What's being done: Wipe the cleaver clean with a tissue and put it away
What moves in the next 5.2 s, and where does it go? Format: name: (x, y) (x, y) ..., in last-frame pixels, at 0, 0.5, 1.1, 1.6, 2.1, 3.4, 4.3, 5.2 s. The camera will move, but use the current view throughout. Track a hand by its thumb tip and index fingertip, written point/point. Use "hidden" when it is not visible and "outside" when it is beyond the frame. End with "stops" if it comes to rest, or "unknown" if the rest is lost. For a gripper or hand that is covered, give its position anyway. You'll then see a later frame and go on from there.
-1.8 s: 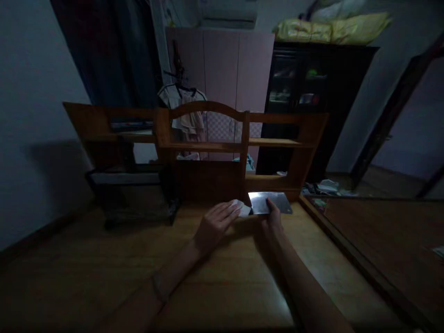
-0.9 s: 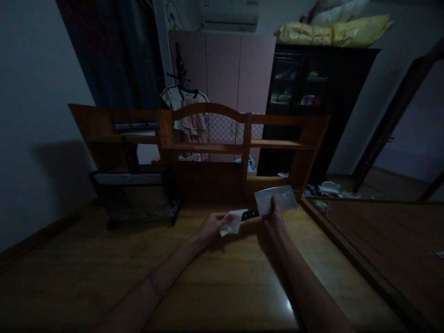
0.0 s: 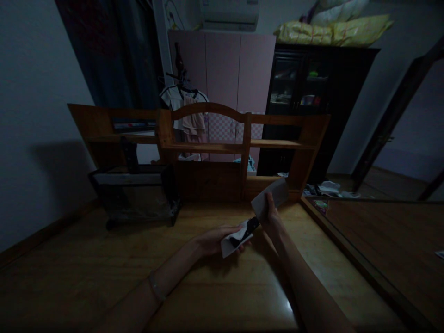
steel cleaver with black handle: (264, 206) (257, 203) (248, 204) (252, 203) stops
white tissue: (234, 240) (243, 233) (232, 212) (234, 210) stops
left hand: (241, 226)/(250, 233) (246, 224)/(250, 235) (233, 219)/(228, 218) (234, 217)/(230, 200) (234, 218)/(238, 207) (234, 217)/(234, 209) stops
right hand: (268, 195)/(263, 196) (265, 193)/(251, 193) (252, 198)/(247, 198) (251, 203)/(251, 202) (254, 202)/(252, 201) (248, 203)/(248, 203) stops

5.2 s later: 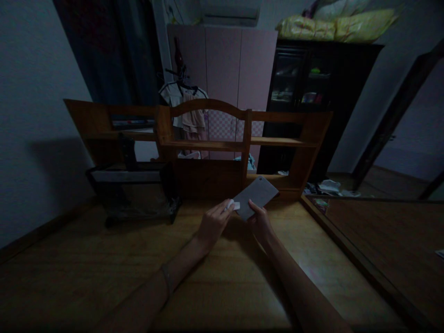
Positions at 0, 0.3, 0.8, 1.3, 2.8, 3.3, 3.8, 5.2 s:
steel cleaver with black handle: (250, 200) (252, 200) (258, 198) (252, 199) (245, 203) (243, 208) (243, 210) (246, 205)
white tissue: (234, 205) (236, 205) (230, 202) (233, 203) (228, 224) (229, 230) (230, 236) (232, 228)
left hand: (231, 213)/(237, 206) (231, 214)/(237, 204) (230, 211)/(233, 202) (232, 213)/(235, 202) (233, 211)/(232, 216) unknown
right hand: (249, 201)/(248, 199) (254, 199)/(252, 197) (261, 198)/(259, 195) (253, 199)/(251, 197) (247, 203)/(245, 203) stops

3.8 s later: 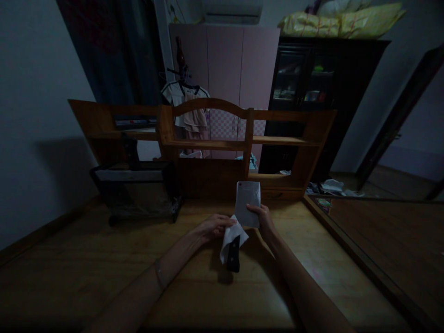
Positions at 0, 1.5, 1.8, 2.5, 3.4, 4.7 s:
white tissue: (232, 235) (234, 228) hidden hidden (229, 221) hidden
left hand: (235, 225)/(234, 226) (234, 211)/(238, 216) unknown

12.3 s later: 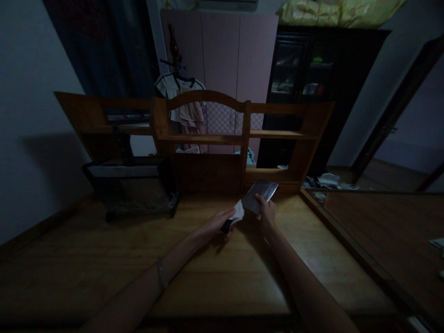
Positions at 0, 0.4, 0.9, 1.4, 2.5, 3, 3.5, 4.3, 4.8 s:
left hand: (235, 209)/(236, 222) (234, 208)/(235, 219) (230, 208)/(231, 213) (229, 206)/(234, 208) (235, 207)/(236, 200) (234, 207)/(236, 202) (230, 201)/(235, 201) (239, 211)/(244, 196) (233, 210)/(234, 207)

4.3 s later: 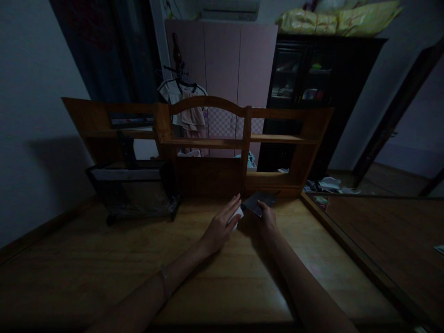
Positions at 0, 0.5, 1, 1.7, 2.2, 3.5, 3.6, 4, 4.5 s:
white tissue: (238, 216) (231, 214) (228, 231) (232, 220) (234, 220) (236, 214) (236, 215) (238, 215) (236, 223)
left hand: (240, 215)/(244, 200) (234, 214)/(234, 211) (229, 210)/(231, 227) (234, 206)/(241, 222) (238, 209)/(240, 221) (238, 217)/(232, 202) (239, 217)/(233, 202) (237, 219)/(233, 203) (235, 217)/(236, 209)

